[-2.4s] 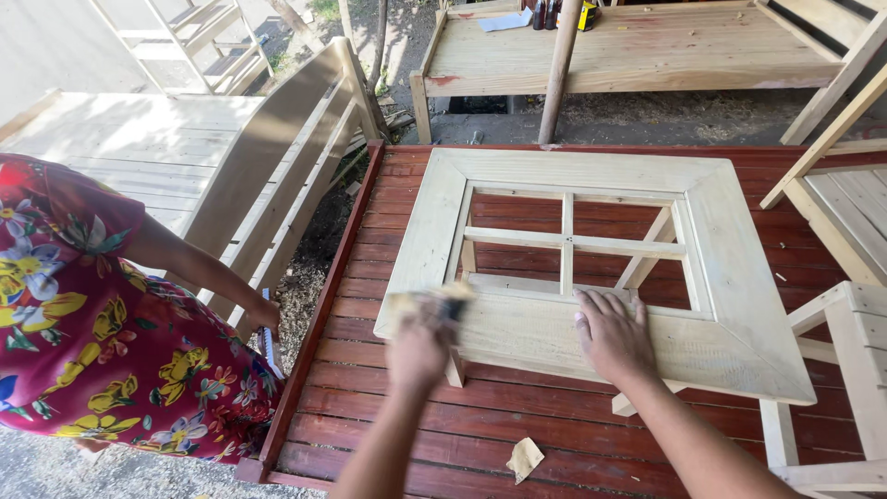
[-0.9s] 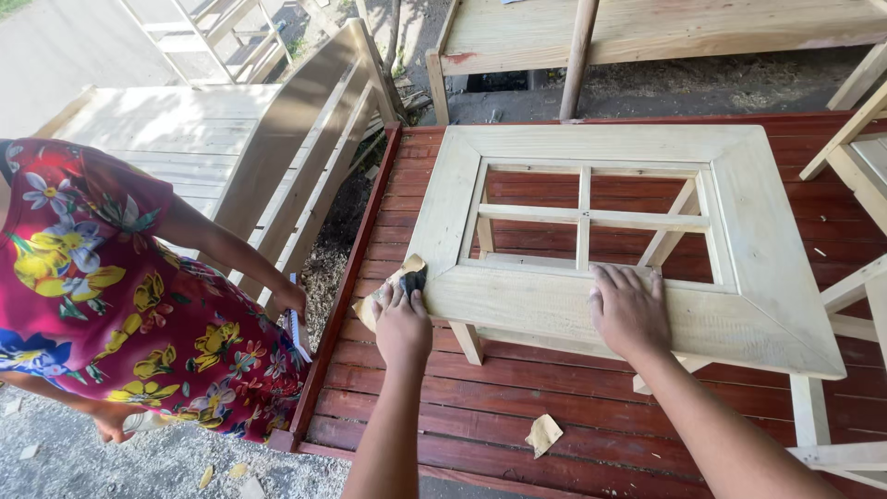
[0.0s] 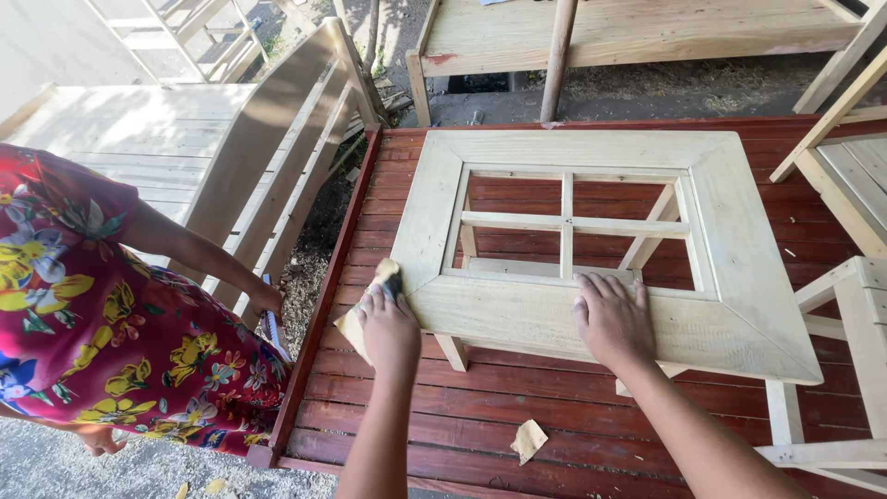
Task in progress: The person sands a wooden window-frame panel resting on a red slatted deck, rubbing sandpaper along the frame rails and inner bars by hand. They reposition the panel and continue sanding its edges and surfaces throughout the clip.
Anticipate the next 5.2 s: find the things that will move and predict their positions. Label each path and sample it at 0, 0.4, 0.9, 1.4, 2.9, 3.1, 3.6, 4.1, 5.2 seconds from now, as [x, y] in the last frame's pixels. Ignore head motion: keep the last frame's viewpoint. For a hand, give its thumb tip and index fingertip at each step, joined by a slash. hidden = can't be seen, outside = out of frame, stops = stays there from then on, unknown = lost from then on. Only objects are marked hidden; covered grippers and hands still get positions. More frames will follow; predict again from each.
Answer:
folded sandpaper sheet, dark grit with tan backing: [374, 298] [375, 294] [381, 296] [413, 305] [459, 306] [516, 315] [474, 314] [410, 307] [471, 300]
left hand: [405, 298]/[392, 295] [404, 294]/[391, 289] [414, 292]/[400, 286] [436, 292]/[417, 279] [466, 331]/[472, 307] [525, 340]/[532, 309] [482, 337]/[487, 303] [410, 325]/[415, 318] [477, 326]/[491, 302]
right hand: [582, 298]/[582, 273] [582, 296]/[582, 270] [581, 294]/[583, 269] [581, 296]/[584, 272] [676, 368]/[699, 291] [677, 371]/[701, 297] [675, 371]/[699, 298] [676, 372]/[702, 300] [667, 359]/[718, 299]

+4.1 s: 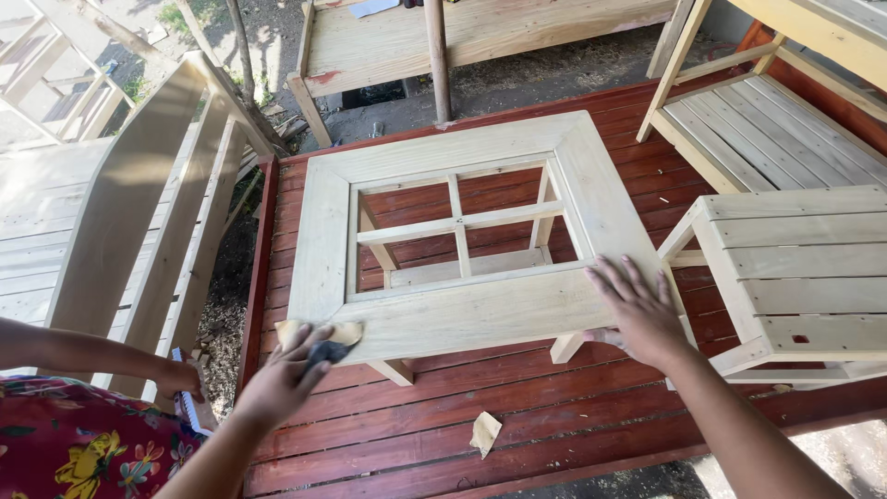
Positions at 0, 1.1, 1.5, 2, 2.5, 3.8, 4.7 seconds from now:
folded sandpaper sheet, dark grit with tan backing: [322, 342] [380, 320] [558, 303] [584, 289] [693, 255] [579, 299] [633, 280]
left hand: [325, 362]/[331, 352] [391, 345]/[402, 317] [586, 332]/[588, 287] [576, 270]/[577, 270] [467, 268]/[474, 261] [437, 291]/[440, 280] [396, 307]/[398, 281]
right hand: [582, 337]/[589, 268] [569, 329]/[598, 265] [563, 338]/[591, 258] [635, 266]/[580, 254] [676, 262]/[681, 250] [541, 311]/[542, 268] [578, 281]/[584, 236]

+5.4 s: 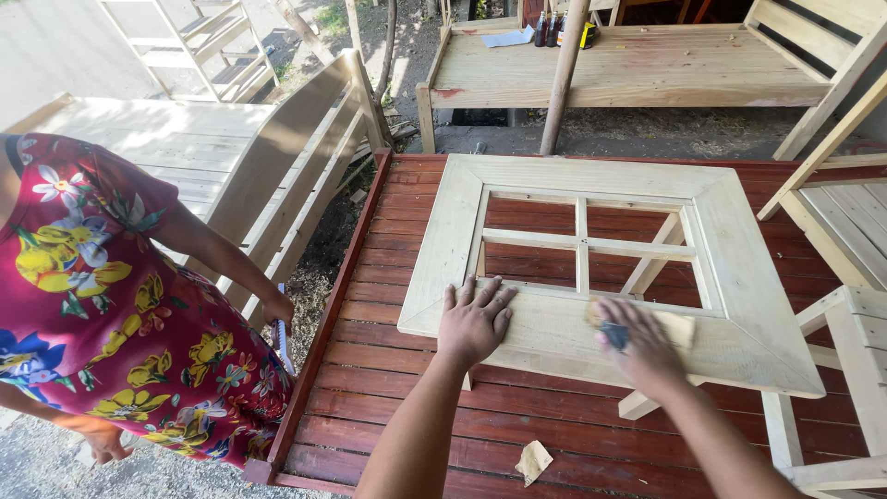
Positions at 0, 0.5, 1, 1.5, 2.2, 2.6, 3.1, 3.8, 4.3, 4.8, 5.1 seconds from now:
folded sandpaper sheet, dark grit with tan backing: [638, 328] [735, 346] [579, 321] [715, 341] [628, 335] [767, 365] [727, 375] [655, 362] [693, 377] [745, 384] [759, 392]
left hand: [511, 309]/[513, 286] [510, 308]/[515, 284] [510, 308]/[515, 283] [512, 309]/[515, 281] [511, 317]/[513, 288] [512, 321]/[513, 291] [512, 325]/[513, 295] [557, 337]/[560, 301] stops
right hand: [597, 330]/[601, 294] [672, 329]/[689, 292] [539, 322]/[543, 290] [665, 322]/[680, 292] [588, 326]/[594, 301] [722, 337]/[733, 312] [687, 348]/[697, 327] [626, 360]/[621, 338] [659, 369]/[654, 340] [719, 375]/[721, 355] [717, 358]/[737, 331]

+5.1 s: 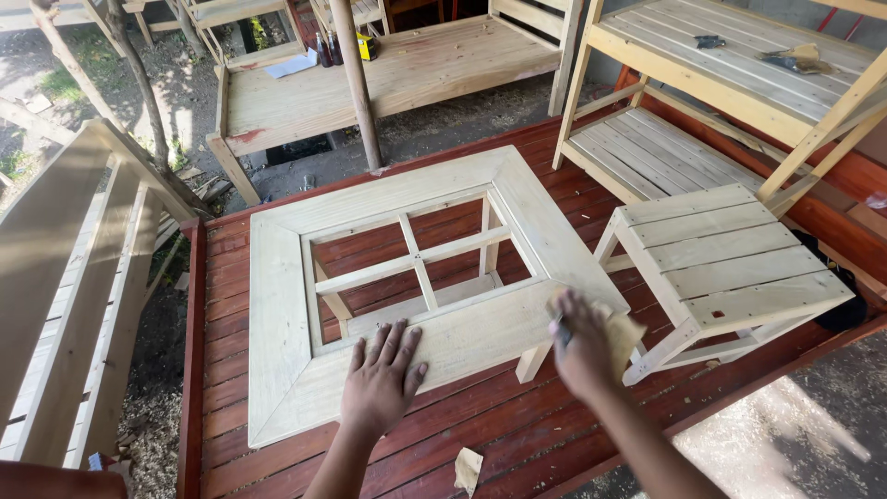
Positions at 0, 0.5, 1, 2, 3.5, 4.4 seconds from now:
folded sandpaper sheet, dark grit with tan backing: [592, 327] [606, 317] [547, 241] [558, 269] [595, 312] [564, 299]
left hand: [423, 362]/[414, 325] [421, 365]/[413, 325] [416, 358]/[406, 319] [514, 305]/[502, 286] [509, 294]/[486, 297] [505, 293]/[485, 296]
right hand: [555, 313]/[560, 283] [562, 308]/[562, 274] [525, 238]/[526, 209] [532, 288]/[519, 257] [576, 333]/[555, 295] [536, 319]/[521, 284]

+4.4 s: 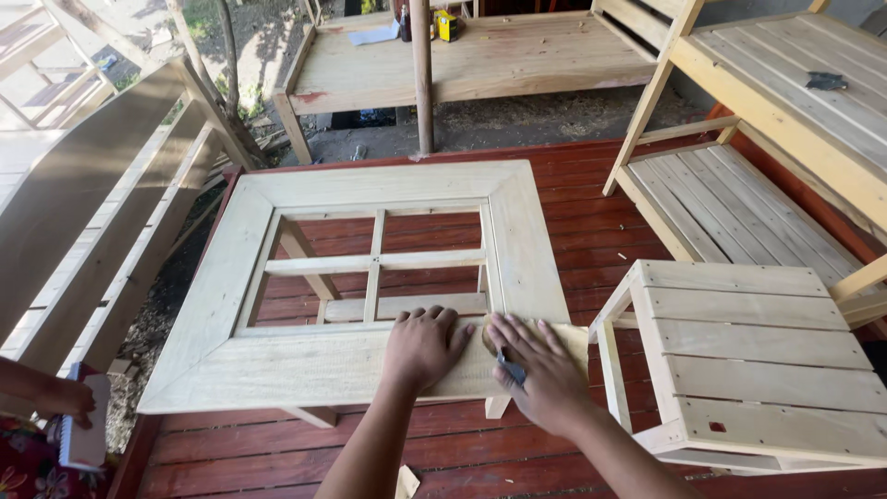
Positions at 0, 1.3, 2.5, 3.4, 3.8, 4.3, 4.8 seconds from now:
folded sandpaper sheet, dark grit with tan backing: [535, 351] [552, 354] [545, 350] [518, 276] [514, 230] [526, 236] [524, 204]
left hand: [468, 326]/[450, 322] [469, 325]/[451, 323] [467, 324]/[447, 327] [465, 324]/[443, 289] [478, 241]/[477, 218] [479, 236]/[487, 207] [479, 240]/[486, 208]
right hand: [495, 365]/[493, 320] [517, 360]/[512, 320] [528, 370]/[544, 321] [503, 293]/[519, 255] [497, 243]/[515, 209] [490, 245]/[503, 211] [488, 211]/[505, 183]

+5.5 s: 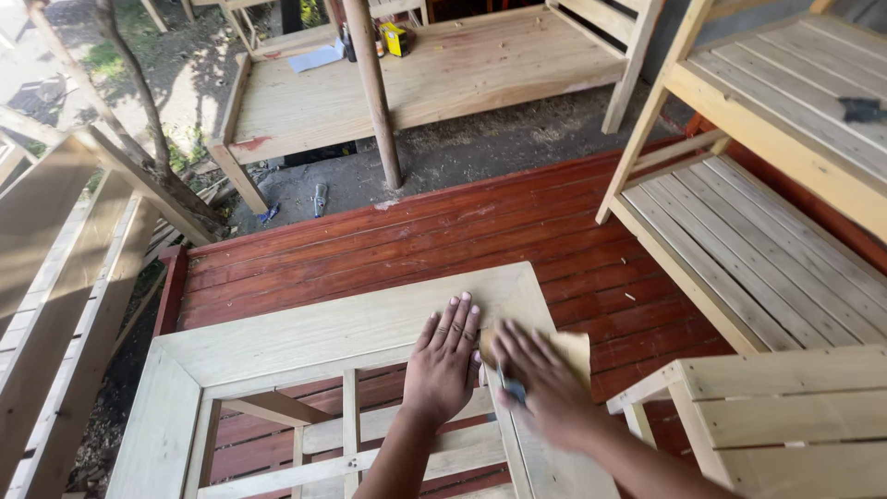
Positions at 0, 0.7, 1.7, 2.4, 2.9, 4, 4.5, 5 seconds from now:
folded sandpaper sheet, dark grit with tan backing: [536, 360] [518, 269] [519, 283] [540, 362] [541, 363] [535, 318] [540, 307] [544, 302]
left hand: [476, 350]/[473, 307] [482, 349]/[477, 304] [483, 347]/[478, 304] [478, 337]/[468, 296] stops
right hand: [494, 379]/[497, 324] [503, 280]/[518, 247] [505, 302]/[522, 261] [497, 389]/[499, 333] [504, 386]/[510, 342] [504, 325]/[499, 295] [517, 315]/[509, 288] [519, 311]/[511, 285]

